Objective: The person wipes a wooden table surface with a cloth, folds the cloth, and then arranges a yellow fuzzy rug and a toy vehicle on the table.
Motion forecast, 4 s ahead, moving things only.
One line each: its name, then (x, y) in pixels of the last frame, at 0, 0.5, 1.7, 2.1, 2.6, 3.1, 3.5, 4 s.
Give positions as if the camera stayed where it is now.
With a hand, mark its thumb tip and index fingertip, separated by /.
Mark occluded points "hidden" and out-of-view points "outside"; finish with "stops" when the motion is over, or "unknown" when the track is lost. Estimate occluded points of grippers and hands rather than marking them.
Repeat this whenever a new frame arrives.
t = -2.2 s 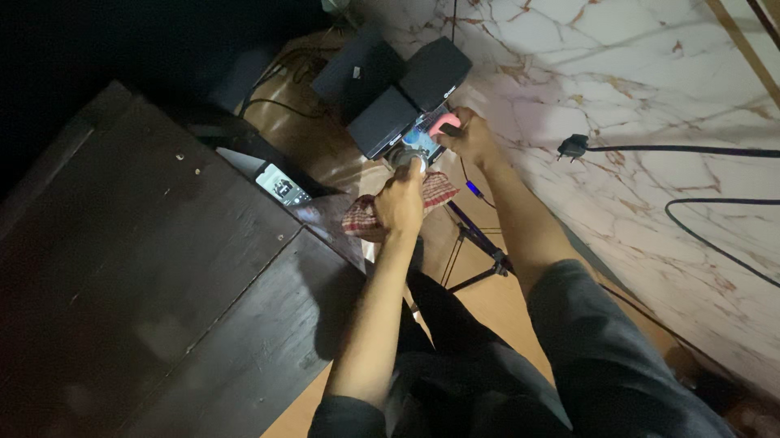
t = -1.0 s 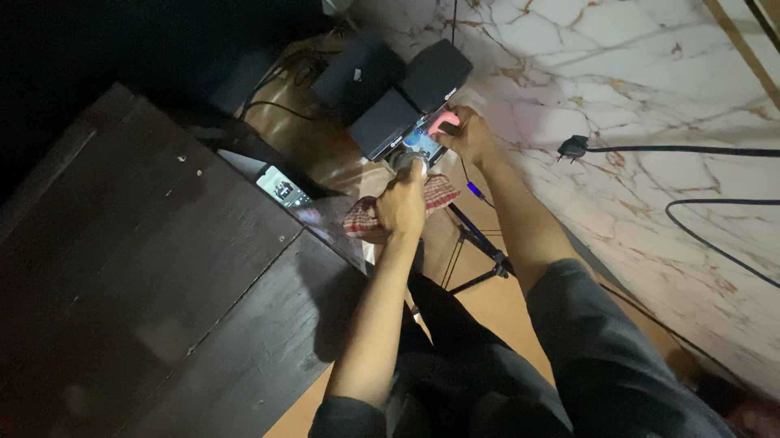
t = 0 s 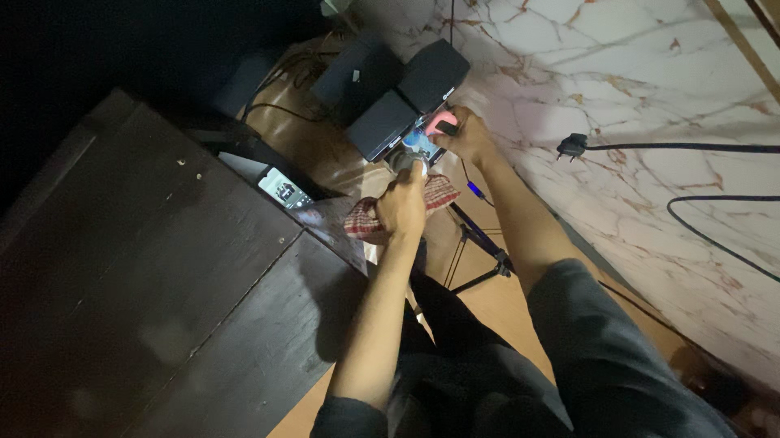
pink digital timer: (441, 124) (444, 122) (430, 132) (432, 125) (457, 151) (457, 151) (457, 151) hidden
red and white checkered cloth: (399, 206) (399, 207) (397, 202) (395, 201) (394, 234) (265, 305) outside outside
small clear spray bottle: (412, 163) (412, 163) (409, 157) (406, 152) (441, 158) stops
left hand: (423, 175)/(414, 164) (425, 175)/(416, 168) (419, 170)/(408, 153) (419, 166)/(406, 147) (362, 211)/(350, 205) (190, 406)/(183, 388) outside outside
right hand: (434, 142)/(442, 123) (437, 139)/(440, 120) (440, 136)/(442, 116) (441, 130)/(444, 113) (455, 190)/(457, 189) (272, 317)/(246, 290) outside/(111, 430) outside

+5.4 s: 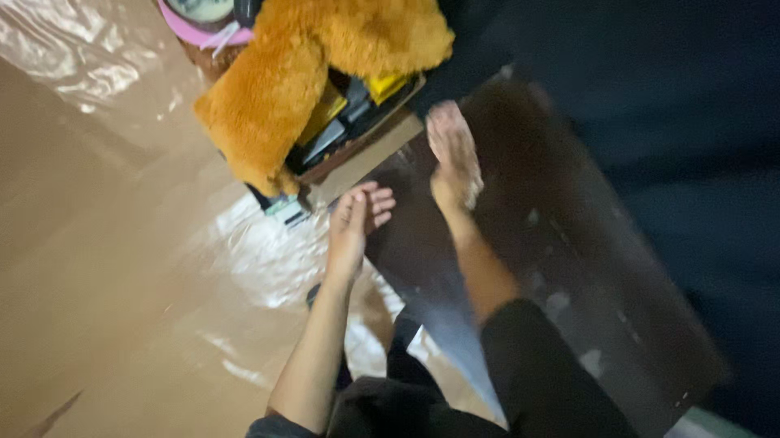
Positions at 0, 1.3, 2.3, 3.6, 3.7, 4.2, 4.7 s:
red and white checkered cloth: (453, 144) (490, 123) (481, 158) outside outside outside outside
left hand: (358, 194)/(374, 187) (389, 167)/(403, 164) (337, 203)/(347, 193) (519, 404)/(521, 399) (532, 433)/(534, 427) outside outside
right hand: (444, 161)/(450, 133) (469, 141)/(473, 137) (480, 169)/(487, 146) outside outside outside outside

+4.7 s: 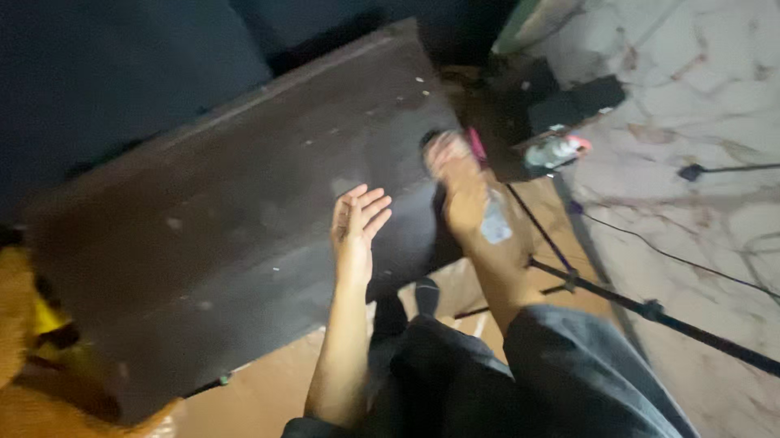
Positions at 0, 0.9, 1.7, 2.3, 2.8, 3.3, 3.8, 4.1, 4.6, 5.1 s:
red and white checkered cloth: (452, 162) (429, 49) (353, 90) (177, 191) (90, 380) (75, 332) (278, 300) (443, 208) (443, 238) (408, 269)
left hand: (352, 199)/(364, 188) (313, 135)/(329, 128) (170, 186)/(186, 168) (49, 351)/(58, 330) (13, 426)/(26, 404) outside/(3, 419) (163, 341)/(176, 322) (298, 300)/(312, 286) (417, 258)/(428, 247) (419, 229)/(431, 221)
right hand: (442, 199)/(435, 169) (426, 75)/(420, 62) (349, 120)/(339, 87) (183, 228)/(166, 202) (108, 386)/(74, 377) (78, 327)/(61, 306) (270, 316)/(255, 300) (425, 235)/(424, 209) (439, 260)/(426, 246) (411, 286)/(405, 261)

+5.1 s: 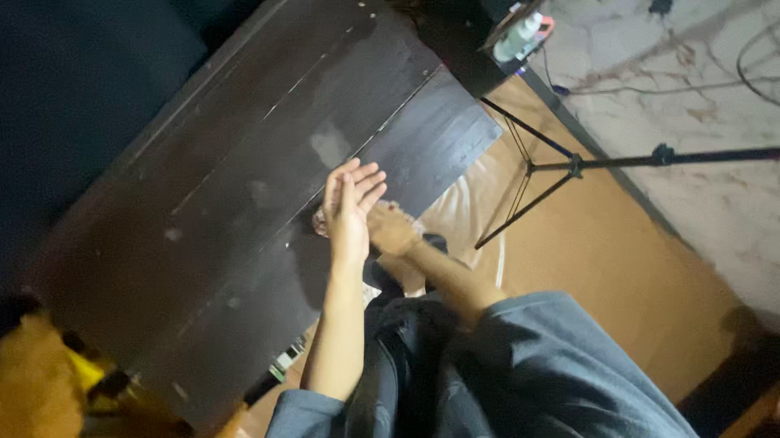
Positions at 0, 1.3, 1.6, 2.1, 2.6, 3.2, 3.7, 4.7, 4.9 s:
red and white checkered cloth: (366, 223) (354, 7) outside outside (189, 101) (79, 218) outside (82, 257) (123, 212)
left hand: (345, 175)/(358, 163) (281, 42)/(295, 34) (268, 41)/(281, 33) (225, 79)/(240, 66) (71, 234)/(83, 209) (19, 362)/(23, 340) (28, 410)/(27, 391) (33, 381)/(36, 358) (37, 333)/(43, 309)
right hand: (374, 238)/(361, 216) (365, 36)/(343, 0) (358, 21)/outside outside (198, 132)/(162, 101) (94, 240)/(56, 223) outside (94, 263)/(65, 268) (137, 222)/(106, 222)

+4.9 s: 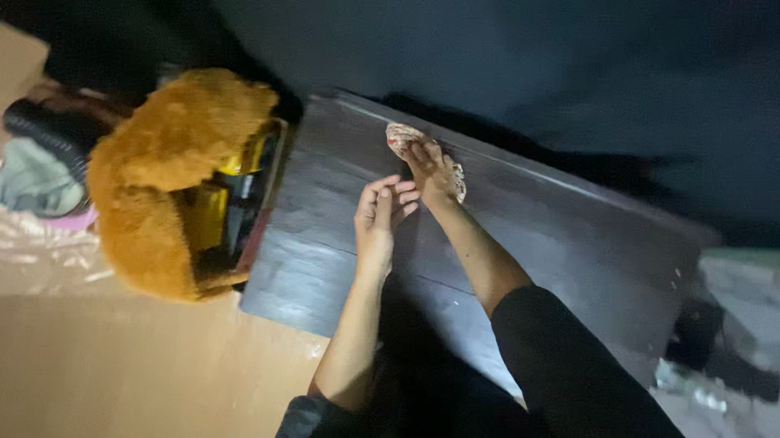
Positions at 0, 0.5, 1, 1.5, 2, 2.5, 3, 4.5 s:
red and white checkered cloth: (424, 156) (579, 220) (679, 272) (619, 254) (467, 191) (332, 168) (394, 222) (531, 272)
left hand: (383, 188)/(396, 178) (572, 247)/(577, 241) (682, 305)/(680, 297) (601, 285)/(601, 277) (365, 249)/(377, 240) (282, 235)/(297, 223) (391, 253)/(403, 243) (512, 331)/(518, 320)
right hand: (419, 169)/(409, 145) (573, 226)/(566, 208) (629, 308)/(668, 271) (593, 265)/(620, 242) (446, 204)/(461, 179) (332, 187)/(329, 183) (401, 232)/(406, 224) (511, 285)/(529, 262)

